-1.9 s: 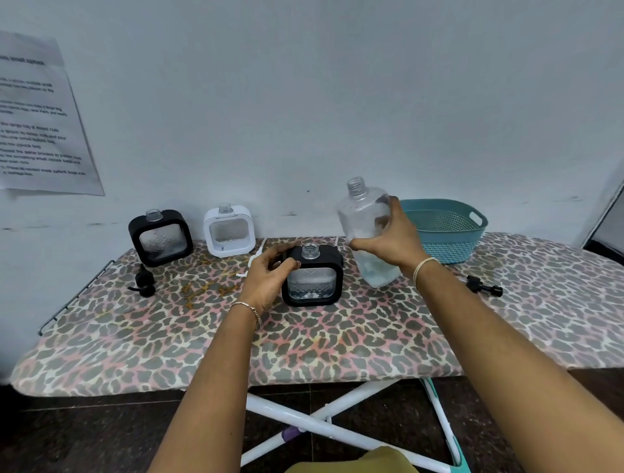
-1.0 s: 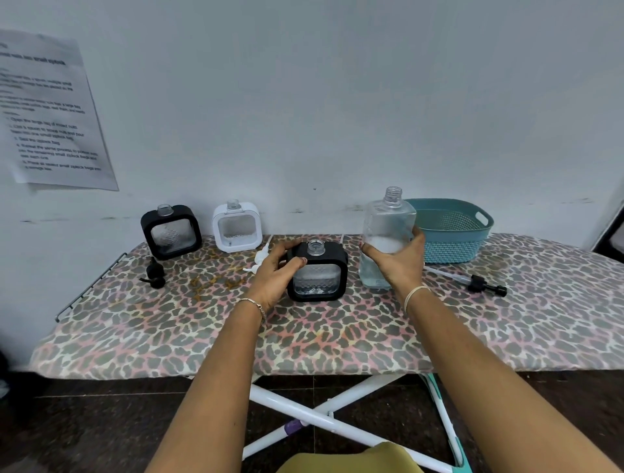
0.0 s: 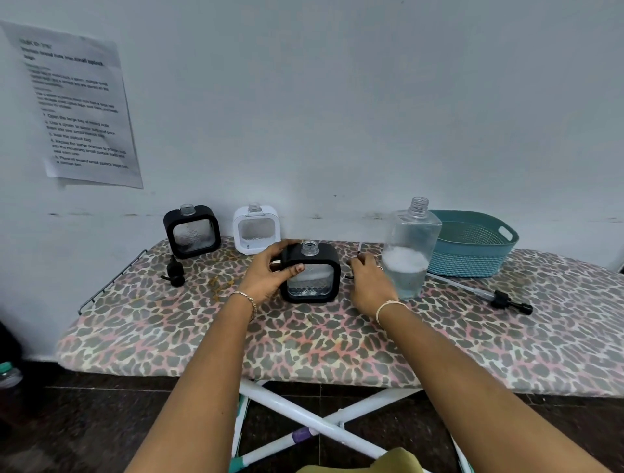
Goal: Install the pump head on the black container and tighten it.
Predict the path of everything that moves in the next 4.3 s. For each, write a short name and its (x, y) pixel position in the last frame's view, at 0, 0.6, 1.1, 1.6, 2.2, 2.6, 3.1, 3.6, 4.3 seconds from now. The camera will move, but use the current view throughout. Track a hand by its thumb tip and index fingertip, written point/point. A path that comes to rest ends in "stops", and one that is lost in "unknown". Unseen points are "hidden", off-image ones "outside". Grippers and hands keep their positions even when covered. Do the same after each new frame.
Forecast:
black pump head: (358, 261) (350, 263) (356, 199) (349, 183) (316, 214) (310, 235) stops
right hand: (357, 289)/(352, 262) (358, 279)/(350, 260) (342, 194)/(354, 197) (332, 184)/(342, 186) (305, 228)/(311, 216) (303, 246)/(302, 235) (304, 243)/(317, 241) (319, 237)/(310, 225) (302, 243)/(306, 238)

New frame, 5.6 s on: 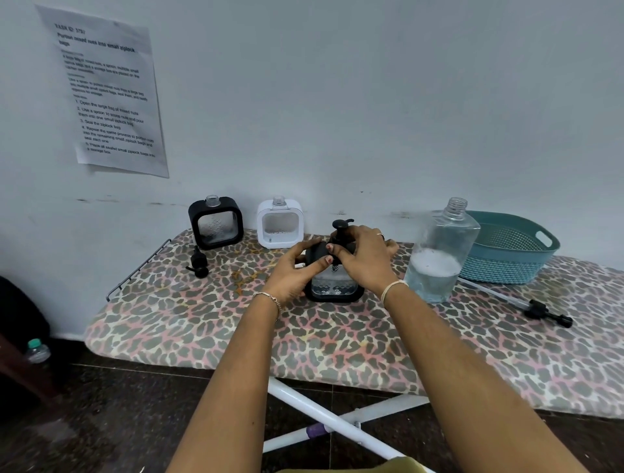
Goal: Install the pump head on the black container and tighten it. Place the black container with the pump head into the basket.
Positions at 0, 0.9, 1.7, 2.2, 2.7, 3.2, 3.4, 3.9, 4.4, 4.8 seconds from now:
black square dispenser container: (334, 274) (334, 272) (433, 270) (540, 250) (534, 223) (512, 240) (511, 246) (510, 246) (516, 241) (519, 240)
black pump head: (342, 233) (338, 237) (444, 222) (563, 199) (555, 182) (522, 208) (523, 218) (526, 222) (532, 216) (531, 217)
left hand: (331, 258)/(323, 240) (328, 258)/(321, 238) (435, 250)/(424, 229) (472, 255)/(436, 217) (474, 237)/(439, 209) (468, 238)/(441, 213) (468, 238)/(442, 212) (466, 241)/(438, 215) (466, 243)/(431, 205) (396, 262)/(370, 231)
right hand: (327, 243)/(332, 238) (330, 259)/(339, 239) (448, 272)/(457, 249) (563, 240)/(590, 228) (547, 203)/(573, 201) (509, 221)/(541, 220) (510, 227)/(547, 231) (506, 235)/(562, 238) (496, 225)/(524, 220) (410, 267)/(482, 243)

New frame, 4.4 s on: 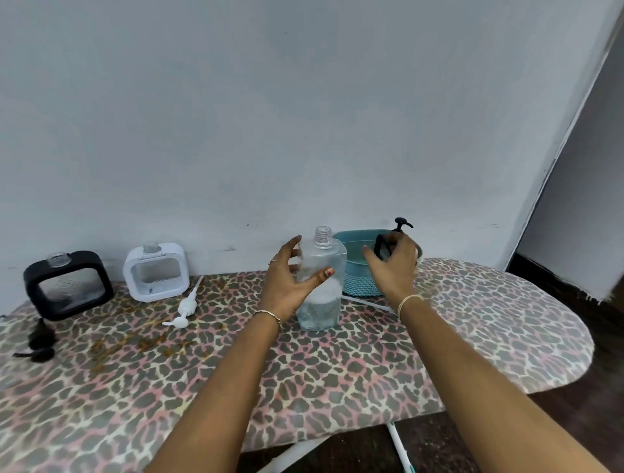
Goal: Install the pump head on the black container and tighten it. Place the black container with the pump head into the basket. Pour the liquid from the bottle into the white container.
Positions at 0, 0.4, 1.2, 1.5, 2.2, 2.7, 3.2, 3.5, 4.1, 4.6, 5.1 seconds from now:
clear plastic bottle: (321, 280) (323, 279) (326, 271) (328, 272) (327, 273) (323, 275) (320, 268) (310, 251) (298, 258) stops
white square dispenser container: (156, 272) (156, 272) (158, 271) (163, 270) (175, 260) (236, 292) (241, 302) stops
left hand: (333, 271)/(302, 236) (274, 300)/(247, 270) (157, 277)/(126, 252) (167, 273)/(133, 244) (177, 262)/(152, 237) (234, 293)/(217, 261) (240, 302)/(227, 271) (239, 281)/(228, 265) (236, 278)/(228, 264) (227, 278)/(227, 264) (227, 279)/(228, 265)
right hand: (363, 246)/(386, 237) (289, 302)/(351, 266) (289, 299)/(348, 289) (289, 300)/(347, 289) (291, 305)/(349, 291) (292, 291)/(352, 269) (295, 285)/(336, 252) (297, 278)/(317, 226) (299, 284)/(287, 232) (299, 278)/(279, 229) (305, 273)/(275, 228)

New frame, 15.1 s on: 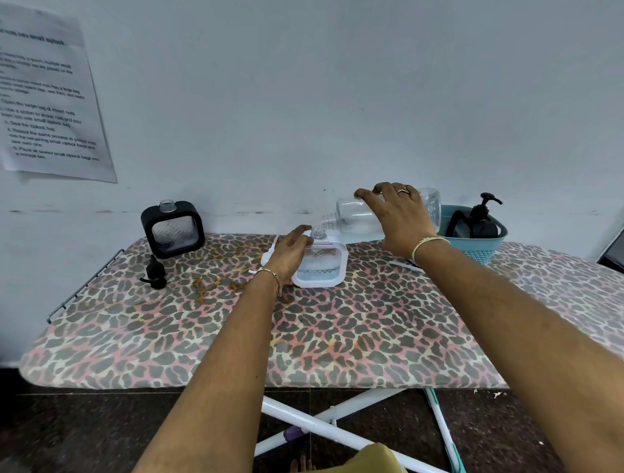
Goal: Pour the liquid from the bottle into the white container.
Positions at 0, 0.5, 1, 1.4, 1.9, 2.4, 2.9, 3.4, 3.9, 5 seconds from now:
clear plastic bottle: (381, 216) (381, 216) (381, 216) (381, 216) (381, 216) (382, 217) (383, 219) (373, 226) (380, 238) (383, 242)
left hand: (307, 235)/(312, 225) (308, 235)/(313, 225) (307, 234)/(313, 226) (309, 234)/(315, 224) (307, 234)/(312, 225) (307, 235)/(312, 225) (308, 236)/(312, 225) (308, 236)/(314, 226) (310, 236)/(316, 226) (264, 269)/(254, 260)
right hand: (393, 231)/(361, 192) (393, 232)/(361, 192) (392, 232)/(361, 193) (391, 232)/(361, 192) (391, 233)/(361, 193) (391, 232)/(361, 191) (392, 235)/(363, 193) (364, 248)/(365, 197) (358, 249)/(393, 219) (330, 285)/(380, 265)

